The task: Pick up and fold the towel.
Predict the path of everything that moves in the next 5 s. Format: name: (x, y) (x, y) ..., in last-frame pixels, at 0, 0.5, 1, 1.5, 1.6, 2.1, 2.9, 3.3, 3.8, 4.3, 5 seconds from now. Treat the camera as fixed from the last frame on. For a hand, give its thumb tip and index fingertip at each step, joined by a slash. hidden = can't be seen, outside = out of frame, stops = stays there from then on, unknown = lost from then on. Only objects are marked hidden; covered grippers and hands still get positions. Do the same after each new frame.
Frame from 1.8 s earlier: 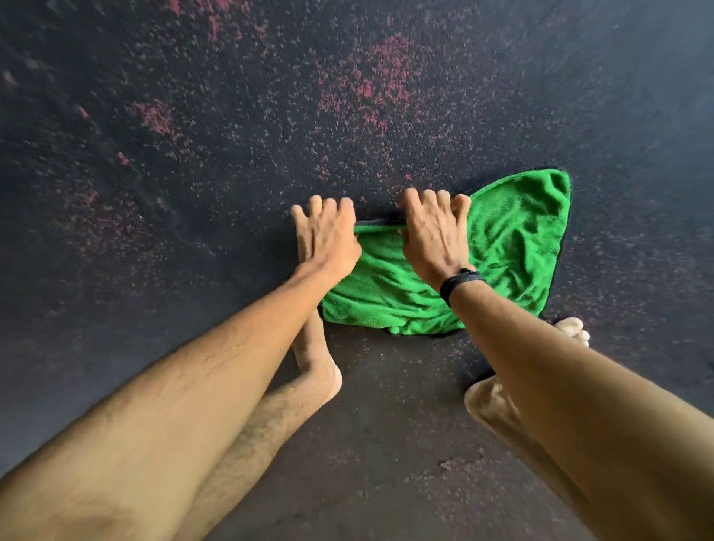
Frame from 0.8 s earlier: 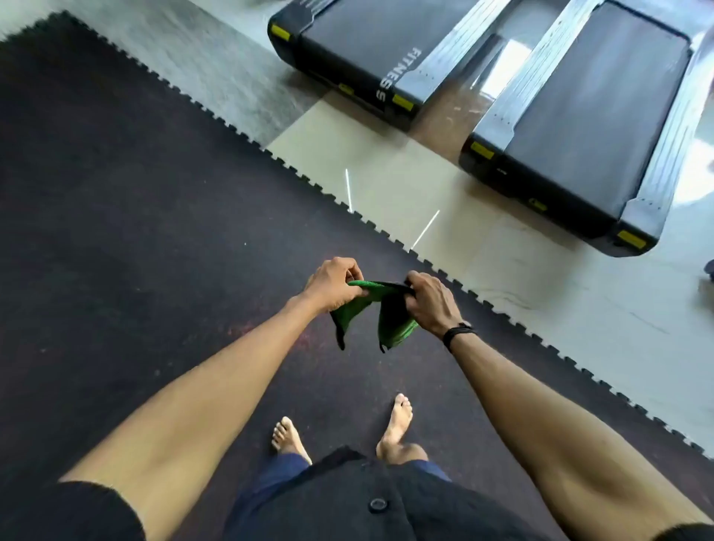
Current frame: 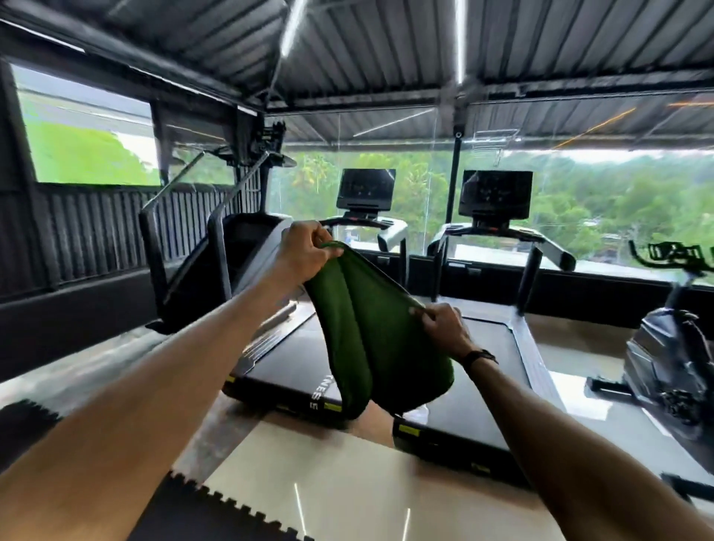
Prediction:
green and black towel: (377, 332) (350, 355) (368, 377) (368, 373) (371, 379) (405, 367) (393, 360) (382, 380) (465, 332) (565, 292) (647, 289)
left hand: (340, 252)/(329, 247) (301, 293)/(280, 293) (348, 300)/(336, 296) (361, 290)/(367, 290) (362, 289)/(371, 287) (392, 316)/(387, 306) (359, 270)/(355, 267) (345, 333)/(340, 329) (428, 309)/(431, 291) (533, 268)/(533, 265) (622, 265)/(620, 264)
right hand: (412, 311)/(430, 327) (398, 297)/(413, 312) (359, 295)/(379, 305) (369, 303)/(373, 309) (376, 310)/(380, 309) (417, 284)/(396, 282) (448, 274)/(438, 266) (414, 335)/(418, 337) (509, 318)/(507, 297) (606, 277)/(610, 277) (683, 274)/(689, 278)

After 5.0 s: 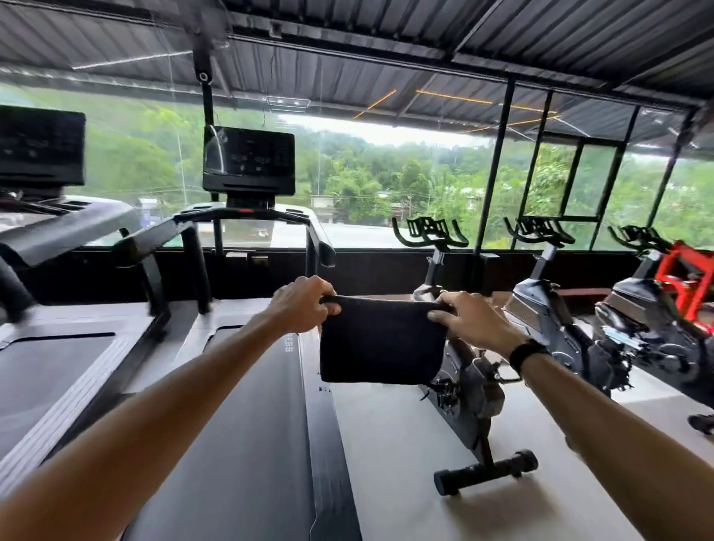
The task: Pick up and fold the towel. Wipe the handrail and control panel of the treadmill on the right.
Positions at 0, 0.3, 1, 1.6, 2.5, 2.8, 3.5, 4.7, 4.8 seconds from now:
green and black towel: (383, 341) (408, 294) (379, 256) (346, 246) (327, 235) (339, 245) (332, 246) (331, 237) (329, 236)
left hand: (337, 307)/(337, 302) (375, 265)/(374, 260) (357, 245)/(354, 245) (333, 240)/(331, 244) (315, 226)/(308, 232) (314, 227)/(309, 233) (311, 224)/(306, 233) (325, 219)/(328, 227) (321, 221)/(331, 225)
right hand: (427, 314)/(435, 316) (441, 276)/(448, 279) (397, 247)/(401, 248) (354, 232)/(352, 231) (323, 231)/(325, 234) (334, 239)/(334, 243) (333, 236)/(332, 243) (332, 229)/(330, 237) (326, 228)/(324, 233)

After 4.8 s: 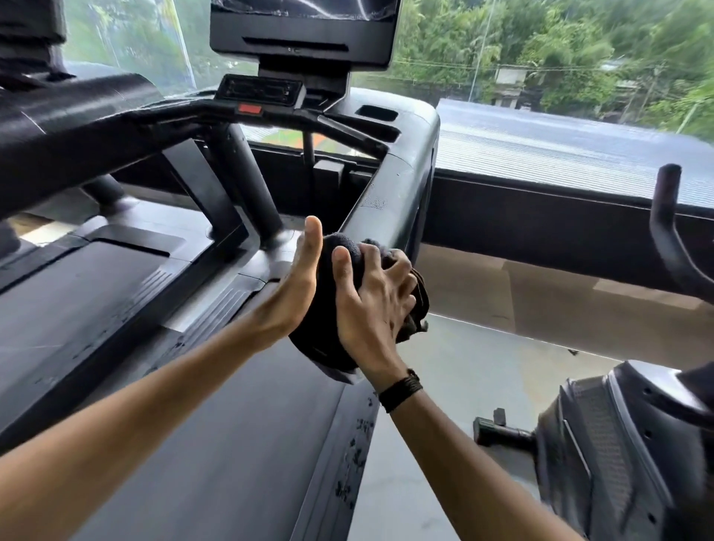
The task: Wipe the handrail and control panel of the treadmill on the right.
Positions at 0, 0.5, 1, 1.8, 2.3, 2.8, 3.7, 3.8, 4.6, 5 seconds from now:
green and black towel: (355, 273) (375, 197) (406, 236) (391, 175) (409, 223) (388, 165) (397, 174) (393, 158) (414, 165) (419, 129)
left hand: (317, 219)/(367, 240) (355, 158)/(353, 185) (365, 158)/(334, 179) (381, 165)/(349, 166) (383, 152)/(349, 144) (383, 119)/(352, 119) (401, 124)/(377, 121) (405, 117)/(376, 115) (418, 106)/(388, 107) (422, 104)/(399, 101)
right hand: (341, 246)/(348, 250) (355, 179)/(365, 188) (421, 224)/(413, 238) (377, 158)/(382, 169) (408, 202)/(405, 215) (367, 156)/(375, 155) (381, 161)/(389, 159) (378, 150)/(382, 148) (404, 152)/(407, 153) (414, 118)/(419, 124)

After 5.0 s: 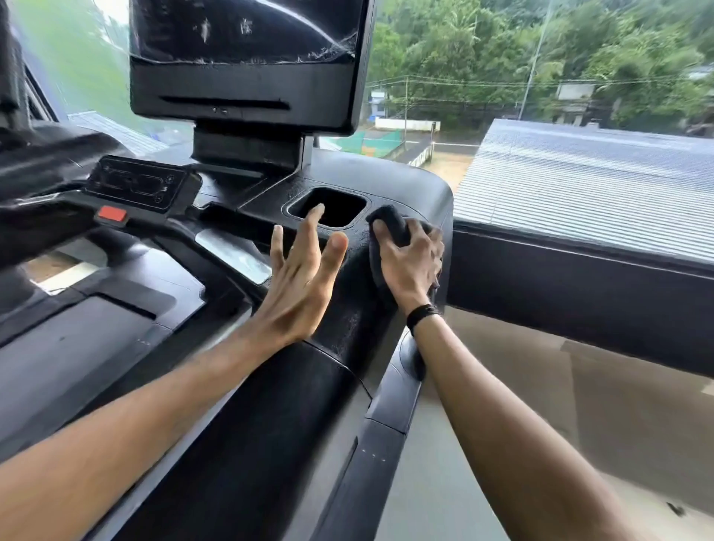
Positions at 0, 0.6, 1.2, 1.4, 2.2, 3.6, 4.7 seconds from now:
green and black towel: (390, 236) (363, 267) (425, 260) (408, 253) (437, 254) (446, 195) (381, 183)
left hand: (345, 239)/(330, 208) (360, 223)/(339, 188) (417, 180)/(387, 161) (410, 173)/(389, 164) (420, 184)/(393, 163) (417, 182)/(378, 165) (330, 156)/(295, 152)
right hand: (377, 222)/(394, 225) (332, 260)/(340, 240) (434, 240)/(434, 254) (389, 241)/(397, 236) (451, 229)/(445, 245) (447, 176)/(450, 187) (364, 176)/(363, 169)

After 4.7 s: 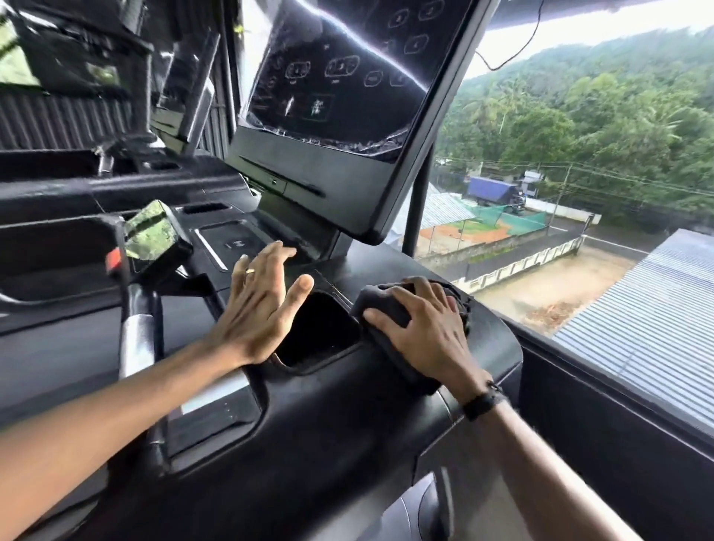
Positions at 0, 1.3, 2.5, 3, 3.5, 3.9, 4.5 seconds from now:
green and black towel: (399, 315) (372, 282) (302, 372) (303, 384) (289, 388) (175, 510) outside
left hand: (305, 278)/(295, 251) (298, 273)/(283, 239) (222, 253)/(236, 234) (209, 261)/(228, 244) (69, 322)/(147, 283) outside/(44, 360) unknown
right hand: (374, 303)/(387, 288) (314, 281)/(340, 254) (220, 327)/(263, 364) (228, 354)/(283, 381) (272, 310)/(300, 376) outside/(152, 449) outside

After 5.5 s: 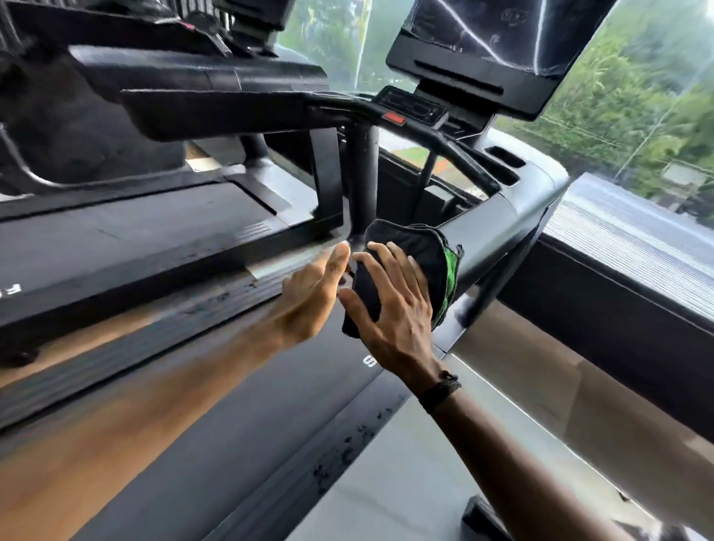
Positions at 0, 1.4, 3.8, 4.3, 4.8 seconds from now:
green and black towel: (407, 268) (402, 279) hidden (404, 239) (416, 272)
left hand: (348, 240)/(354, 258) (401, 262)/(370, 229) unknown
right hand: (348, 287)/(359, 257) (403, 210)/(373, 226) unknown

